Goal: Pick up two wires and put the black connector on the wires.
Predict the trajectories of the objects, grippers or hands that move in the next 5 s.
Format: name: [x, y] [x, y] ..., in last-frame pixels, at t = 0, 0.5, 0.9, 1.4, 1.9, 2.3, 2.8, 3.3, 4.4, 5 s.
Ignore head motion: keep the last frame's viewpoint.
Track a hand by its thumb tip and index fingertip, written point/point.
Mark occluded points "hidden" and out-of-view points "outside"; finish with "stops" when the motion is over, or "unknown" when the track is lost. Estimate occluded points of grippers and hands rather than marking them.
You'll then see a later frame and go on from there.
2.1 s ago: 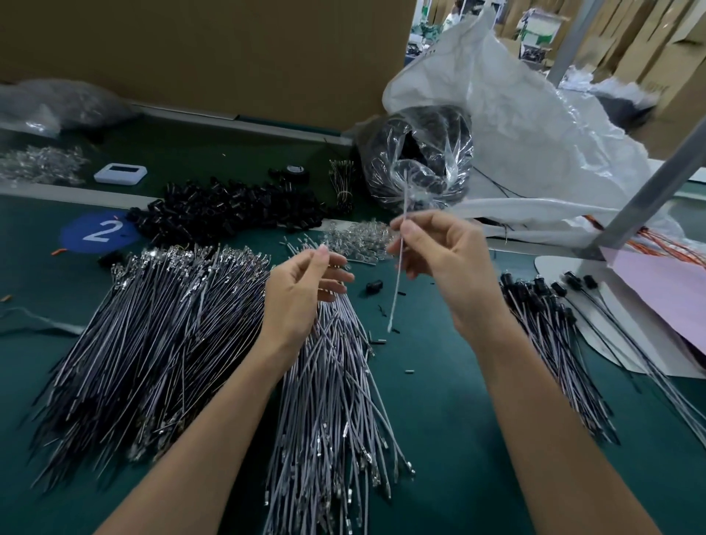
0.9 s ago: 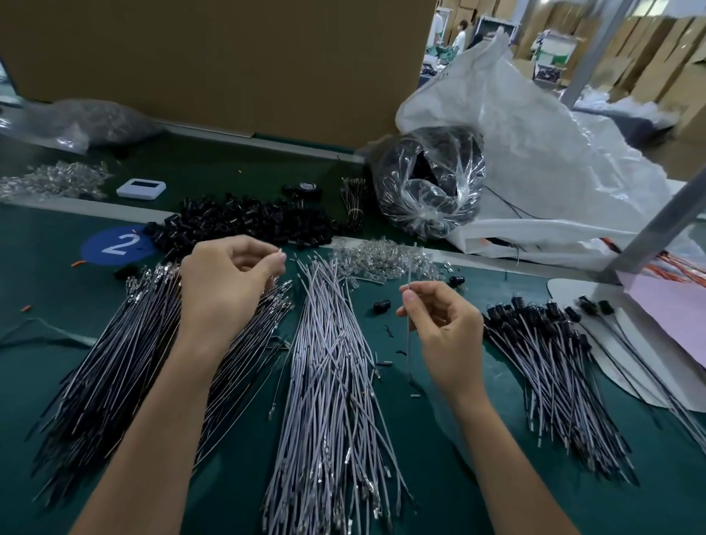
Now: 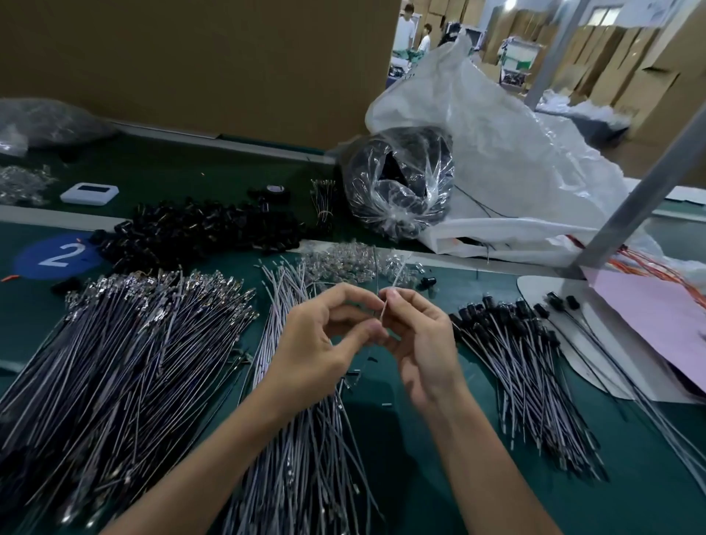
grey wire: [386, 303] [403, 292] [364, 304] [355, 310] [389, 299] [374, 303] [374, 296] [381, 292] [355, 306] [359, 303]
black wire: [375, 312] [397, 314] [352, 307] [352, 314] [386, 304] [372, 308] [372, 300] [376, 298] [382, 321] [359, 310]
black connector: hidden hidden hidden hidden hidden hidden [273, 234] [312, 256] [345, 315] [318, 288]
left hand: [379, 326]/[380, 306] [376, 308]/[372, 308] [316, 278]/[324, 267] [336, 293]/[340, 284] [265, 265]/[270, 241] [247, 249]/[263, 250] [249, 245]/[267, 242] [314, 265]/[315, 254] [346, 325]/[347, 304] [308, 293]/[305, 276]
right hand: [382, 294]/[378, 296] [398, 294]/[391, 295] [364, 313]/[363, 317] [360, 318]/[359, 322] [398, 308]/[393, 311] [386, 312]/[382, 314] [384, 304]/[379, 307] [387, 303]/[383, 304] [362, 310]/[360, 314] [372, 311]/[367, 312]

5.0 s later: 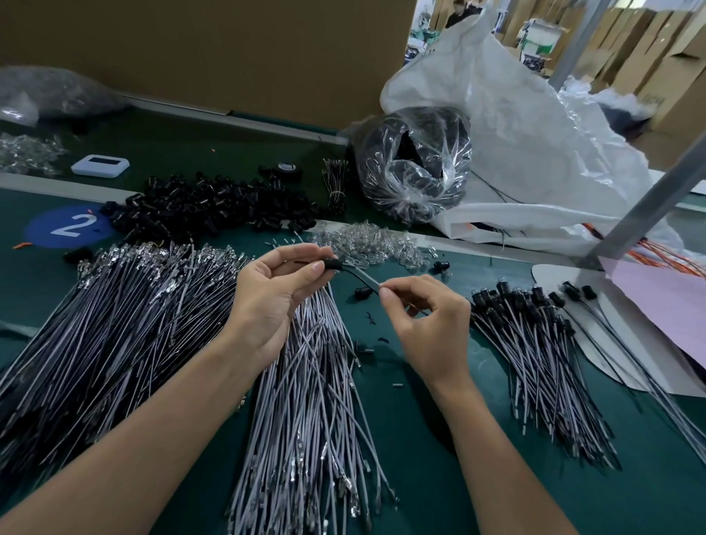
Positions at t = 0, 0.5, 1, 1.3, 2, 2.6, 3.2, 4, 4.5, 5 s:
grey wire: [373, 282] [372, 286] [373, 285] [370, 287] [369, 293] [378, 301] [375, 301] [434, 296] [371, 310] [375, 313]
black wire: [373, 289] [374, 289] [374, 288] [371, 290] [370, 295] [379, 303] [376, 302] [437, 307] [384, 324] [388, 325]
black connector: [332, 265] [338, 268] [340, 269] [348, 277] [353, 285] [361, 295] [360, 295] [459, 255] [365, 280] [371, 280]
left hand: [322, 269]/[319, 252] [326, 273]/[324, 253] [329, 272]/[326, 252] [339, 280]/[337, 257] [344, 288]/[348, 265] [351, 297]/[354, 271] [352, 287]/[354, 284] [363, 276]/[377, 273] [365, 272]/[373, 267] [371, 270]/[369, 257]
right hand: [386, 291]/[381, 291] [384, 293]/[379, 293] [384, 291]/[380, 296] [378, 290]/[375, 291] [376, 294]/[373, 296] [369, 303]/[368, 287] [362, 303]/[367, 291] [460, 257]/[442, 250] [359, 301]/[361, 276] [361, 294]/[374, 261]

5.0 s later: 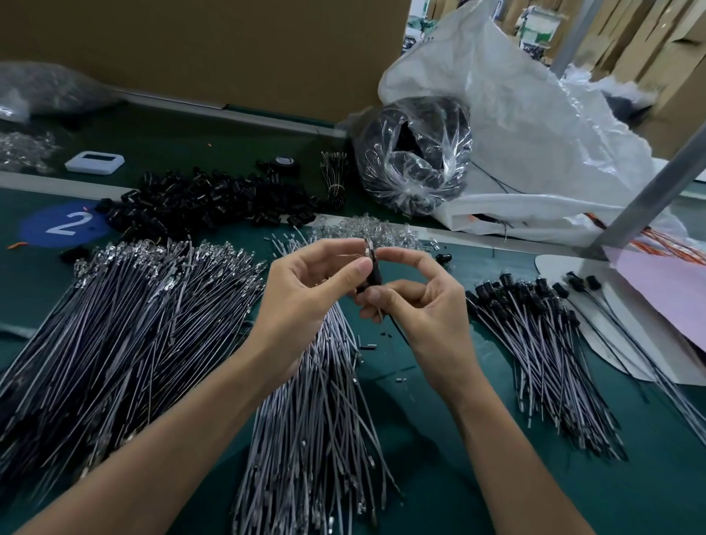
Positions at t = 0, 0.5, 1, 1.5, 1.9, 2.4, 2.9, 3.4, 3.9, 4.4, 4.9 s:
grey wire: [378, 309] [369, 313] [373, 319] [373, 318] [373, 320] [372, 317] [383, 322] [379, 323] [386, 321] [374, 313] [376, 315]
black wire: [392, 320] [378, 313] [379, 316] [380, 315] [379, 317] [377, 317] [386, 318] [386, 316] [389, 314] [386, 316] [389, 323]
black connector: [373, 275] [364, 275] [364, 274] [363, 272] [362, 273] [361, 278] [371, 266] [378, 256] [371, 260] [371, 274] [372, 273]
left hand: [373, 264]/[371, 251] [360, 263]/[362, 253] [361, 261]/[364, 252] [362, 257]/[363, 251] [362, 261]/[365, 252] [357, 267]/[358, 267] [383, 277]/[385, 272] [388, 271]/[388, 256] [389, 272]/[385, 258] [367, 263]/[366, 255] [375, 260]/[376, 253]
right hand: [363, 290]/[375, 256] [357, 295]/[362, 284] [359, 291]/[363, 293] [357, 290]/[367, 299] [358, 291]/[373, 302] [357, 291]/[359, 290] [366, 283]/[367, 296] [367, 280]/[384, 304] [372, 281]/[374, 280] [365, 286]/[378, 285] [371, 288]/[377, 291]

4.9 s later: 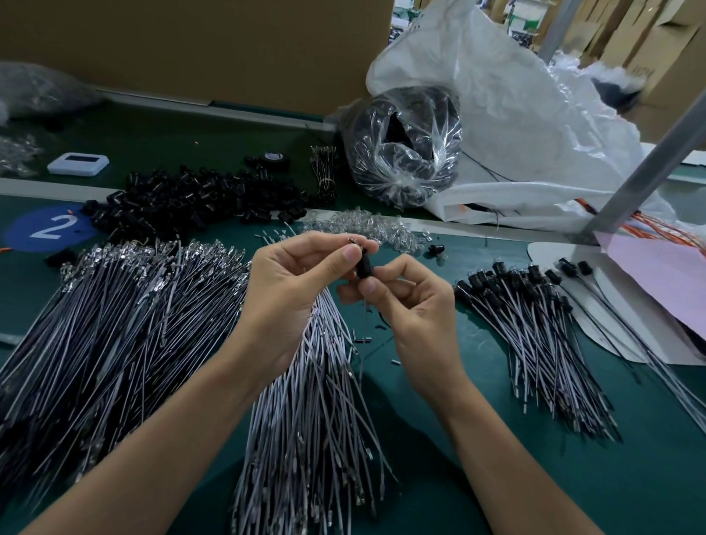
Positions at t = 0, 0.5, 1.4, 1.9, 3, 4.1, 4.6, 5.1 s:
grey wire: [368, 307] [368, 315] [355, 313] [371, 322] [353, 302] [314, 301] [317, 306] [320, 311]
black wire: [382, 314] [378, 309] [364, 311] [379, 311] [360, 287] [313, 296] [313, 304] [316, 309]
black connector: [363, 265] [362, 271] [349, 282] [365, 266] [351, 246] [338, 260] [343, 269] [345, 274]
small clear bulb: hidden hidden hidden hidden hidden [357, 241] [361, 255] [356, 265]
left hand: [365, 252]/[366, 245] [360, 258]/[358, 254] [347, 269]/[338, 280] [388, 286]/[384, 265] [363, 255]/[370, 244] [339, 270]/[336, 269] [350, 281]/[346, 270] [350, 285]/[349, 272]
right hand: [363, 280]/[368, 283] [356, 282]/[372, 285] [344, 290]/[338, 282] [364, 280]/[362, 288] [348, 290]/[348, 302] [375, 243]/[359, 241] [364, 264]/[363, 247] [362, 269]/[363, 251]

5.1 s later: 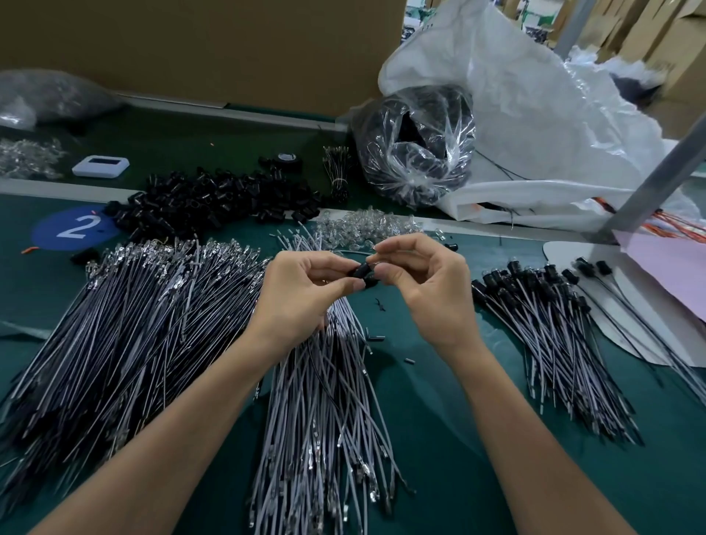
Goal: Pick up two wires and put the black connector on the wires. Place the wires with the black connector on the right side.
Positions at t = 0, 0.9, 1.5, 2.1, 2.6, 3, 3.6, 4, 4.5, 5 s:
grey wire: [334, 309] [342, 310] [345, 315] [662, 317] hidden hidden hidden hidden hidden hidden
black wire: [331, 307] [339, 307] [341, 312] [680, 317] hidden hidden hidden hidden hidden hidden
black connector: [360, 272] [372, 286] [379, 290] [671, 199] hidden hidden hidden hidden hidden hidden
small clear bulb: [371, 264] [384, 280] [391, 287] [672, 182] hidden hidden hidden hidden hidden hidden
grey wire: hidden hidden hidden hidden hidden [302, 309] [395, 305] [465, 286] [464, 330] [414, 298]
black wire: hidden hidden hidden hidden hidden hidden hidden [245, 244] [253, 180] [408, 256]
left hand: [364, 284]/[363, 270] [371, 302]/[376, 281] [378, 306]/[385, 284] [320, 221]/[327, 225] [253, 196]/[289, 214] [238, 185]/[257, 197] [262, 260]/[250, 256] [254, 235]/[253, 228] [257, 141]/[249, 118] [450, 317]/[434, 282]
right hand: [376, 268]/[377, 250] [383, 284]/[383, 279] [384, 290]/[383, 282] [685, 180]/[640, 189] [509, 247]/[514, 240] [287, 298]/[311, 304] [415, 218]/[403, 203] [532, 191]/[530, 185] [464, 217]/[456, 219] [415, 231]/[393, 242]

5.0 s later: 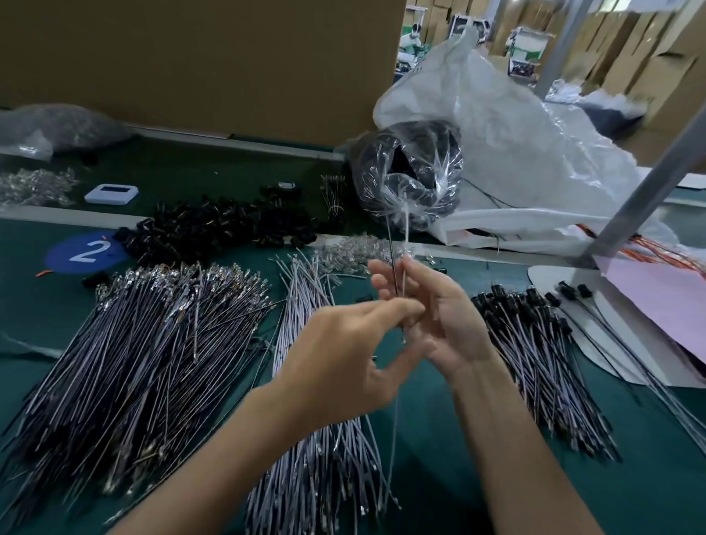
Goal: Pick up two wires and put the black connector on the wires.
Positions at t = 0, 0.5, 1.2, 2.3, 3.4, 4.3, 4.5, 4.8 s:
grey wire: [402, 320] [386, 305] [375, 324] [394, 329] [398, 304] [404, 290] stops
black wire: [395, 281] [369, 293] [359, 309] [370, 294] [373, 282] stops
black connector: hidden hidden hidden hidden [307, 249] [325, 275] [328, 279] [329, 280]
left hand: [431, 337]/[418, 305] [346, 259]/[340, 261] [325, 263]/[319, 262] [260, 250]/[263, 243] [304, 261]/[308, 247] [323, 286]/[326, 266] [326, 290]/[330, 269] [327, 290]/[331, 271]
right hand: [402, 258]/[382, 268] [369, 290]/[367, 289] [352, 314]/[355, 316] [364, 299]/[366, 297] [373, 286]/[370, 285] [388, 284]/[384, 281] stops

